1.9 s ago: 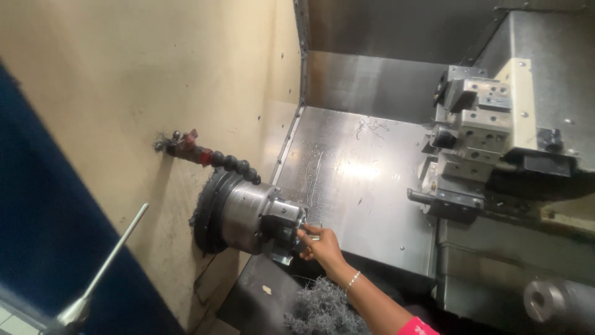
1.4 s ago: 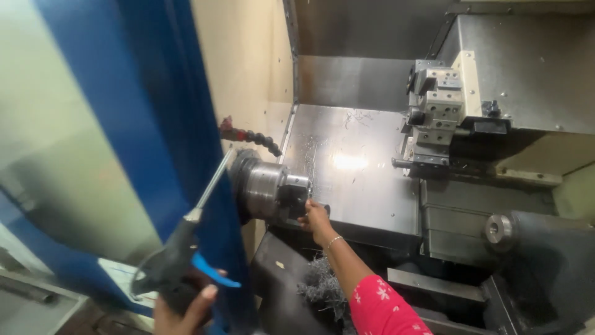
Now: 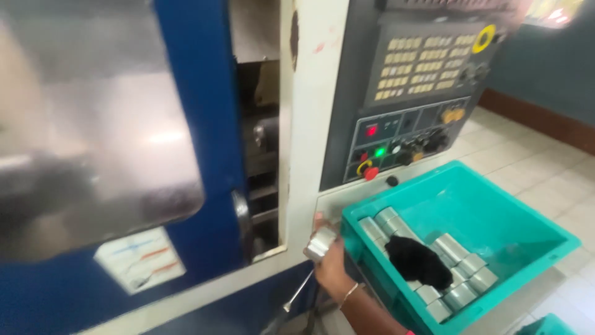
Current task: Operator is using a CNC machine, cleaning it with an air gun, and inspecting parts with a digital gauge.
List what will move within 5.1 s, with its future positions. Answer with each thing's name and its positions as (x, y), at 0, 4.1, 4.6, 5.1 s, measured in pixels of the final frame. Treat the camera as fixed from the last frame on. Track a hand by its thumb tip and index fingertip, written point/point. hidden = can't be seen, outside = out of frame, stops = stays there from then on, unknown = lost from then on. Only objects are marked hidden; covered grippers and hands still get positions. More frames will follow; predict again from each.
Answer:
air blow gun with blue trigger: hidden hidden (379, 269) (428, 296)
shiny steel ring: (320, 245) (302, 293) outside outside
right hand: (319, 218)/(317, 232) (303, 290)/(298, 278) (364, 331)/outside unknown

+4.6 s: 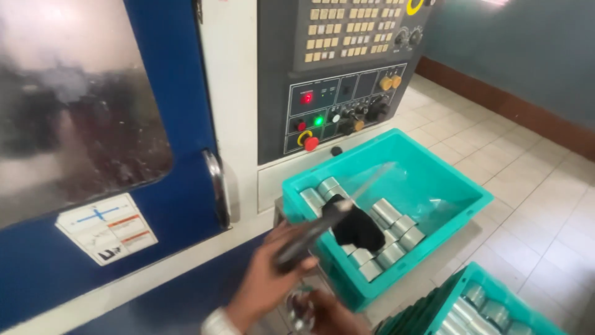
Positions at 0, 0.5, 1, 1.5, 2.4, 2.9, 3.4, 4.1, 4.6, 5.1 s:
air blow gun with blue trigger: (311, 234) (358, 255) hidden hidden hidden hidden hidden hidden hidden hidden
shiny steel ring: (301, 307) outside outside hidden hidden hidden hidden hidden hidden hidden
left hand: (317, 264)/(312, 230) (286, 323)/(272, 270) outside unknown

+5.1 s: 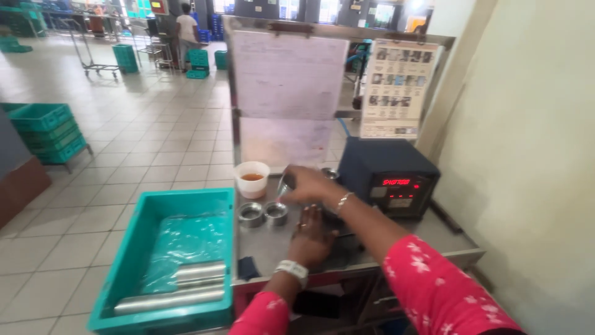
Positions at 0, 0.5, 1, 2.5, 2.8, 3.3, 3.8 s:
shiny steel ring: (287, 185) (251, 234) hidden hidden hidden hidden hidden
left hand: (334, 235)/(315, 210) (341, 240)/(322, 217) (345, 266)/(345, 240) unknown
right hand: (281, 205)/(289, 179) (252, 250)/(262, 217) outside unknown

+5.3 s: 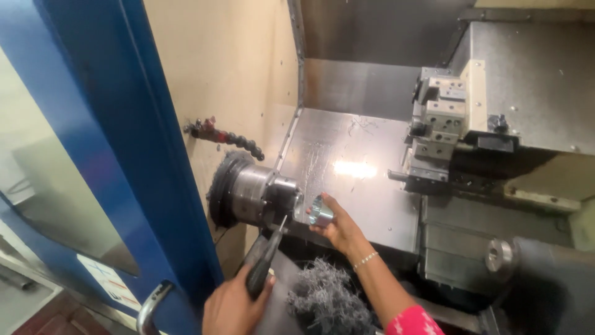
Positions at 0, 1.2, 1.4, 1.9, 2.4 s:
air blow gun with blue trigger: (263, 265) (296, 234) (298, 231) (299, 243) (295, 242)
shiny steel ring: (321, 212) (353, 254) (357, 297) (376, 311) (365, 319)
left hand: (272, 280)/(255, 271) (286, 261)/(279, 249) (284, 253)/(281, 243) (282, 262)/(279, 250) (281, 267)/(275, 253)
right hand: (323, 196)/(315, 204) (370, 232)/(347, 244) (376, 271)/(354, 282) (394, 290)/(366, 300) (375, 302)/(362, 306)

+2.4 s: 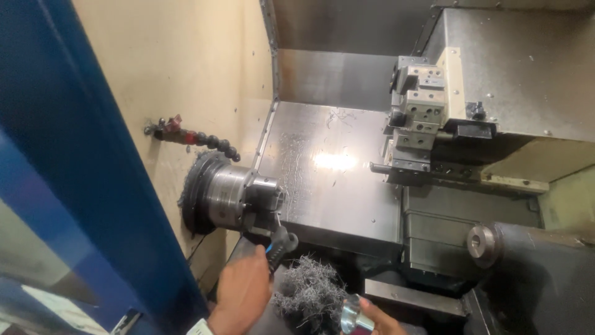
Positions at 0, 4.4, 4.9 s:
air blow gun with blue trigger: (281, 246) (130, 312) outside
blue sliding machine door with window: (60, 205) (60, 205) (7, 226)
shiny steel ring: (279, 198) (296, 219) outside
shiny steel ring: (356, 316) (283, 205) hidden
left hand: (267, 273)/(260, 259) outside/(172, 327) outside/(233, 324)
right hand: (365, 298)/(352, 302) (280, 209)/(281, 208) outside

